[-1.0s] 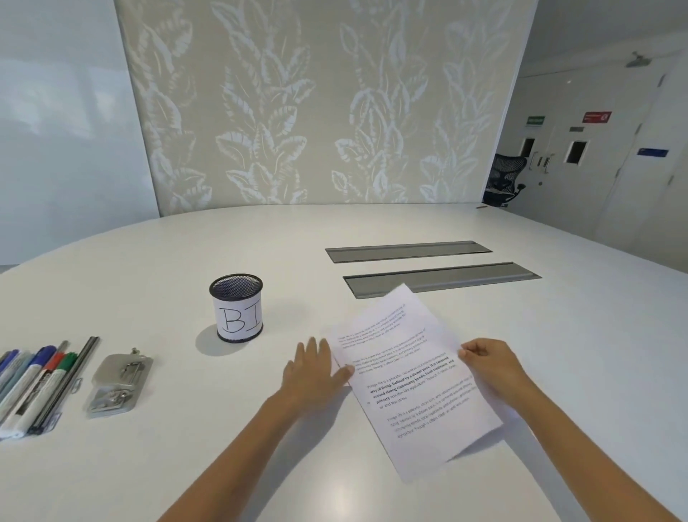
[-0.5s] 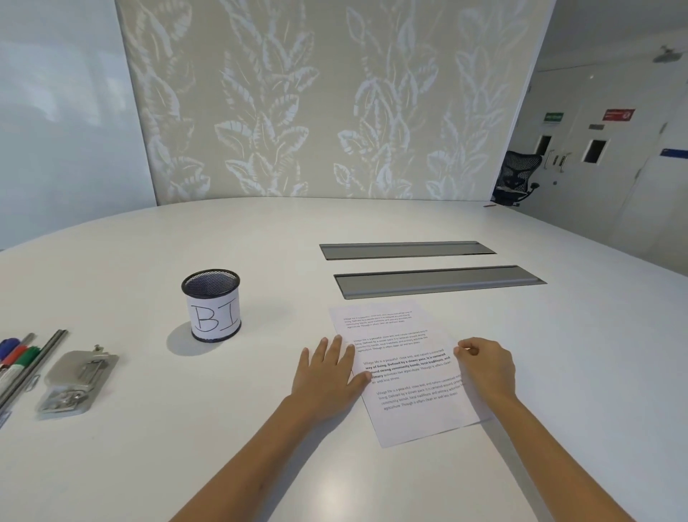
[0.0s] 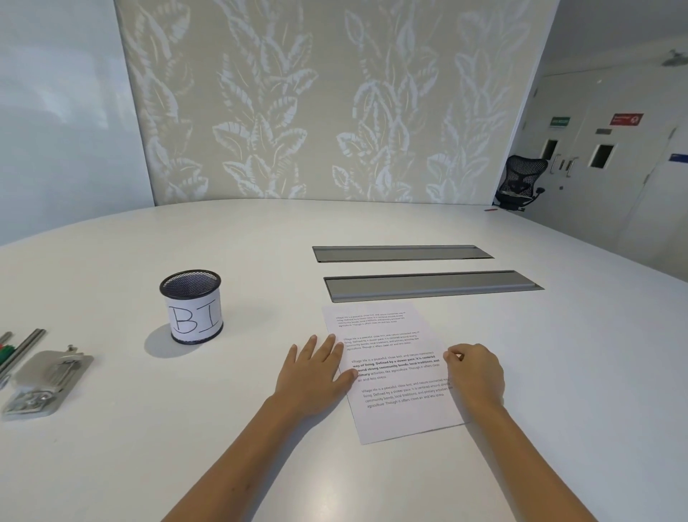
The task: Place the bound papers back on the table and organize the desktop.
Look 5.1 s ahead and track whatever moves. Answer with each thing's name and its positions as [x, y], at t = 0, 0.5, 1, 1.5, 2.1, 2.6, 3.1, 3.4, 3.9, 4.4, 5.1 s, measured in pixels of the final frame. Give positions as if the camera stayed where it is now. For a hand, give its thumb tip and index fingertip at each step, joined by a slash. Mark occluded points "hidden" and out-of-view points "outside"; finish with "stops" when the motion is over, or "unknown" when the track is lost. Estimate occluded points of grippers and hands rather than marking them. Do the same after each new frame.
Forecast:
left hand: [352, 369]/[339, 339] [336, 353]/[328, 330] [181, 381]/[203, 367] [21, 443]/[41, 438] outside/[23, 439] outside/[30, 436] outside/[26, 451] outside/[26, 439] outside/[26, 436] [1, 447]/[41, 441] [119, 401]/[146, 394]
right hand: [453, 355]/[447, 356] [457, 345]/[476, 325] [327, 360]/[326, 335] [131, 410]/[114, 403] [121, 405]/[115, 411] [166, 343]/[164, 335] [200, 275]/[197, 271] [126, 293]/[127, 298] [51, 433]/[48, 434] [179, 392]/[173, 404] [197, 391]/[192, 397]

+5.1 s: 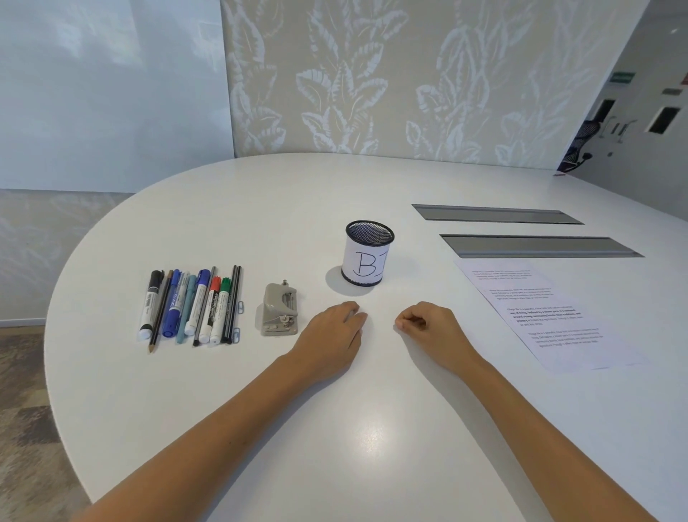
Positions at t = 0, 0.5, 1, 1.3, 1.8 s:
left hand: [357, 326]/[353, 324] [359, 323]/[356, 319] [358, 323]/[354, 319] [358, 322]/[357, 318] [357, 324]/[361, 311]
right hand: [401, 323]/[397, 328] [404, 318]/[400, 328] [413, 307]/[413, 311] [403, 240]/[407, 237] [389, 217]/[374, 222]

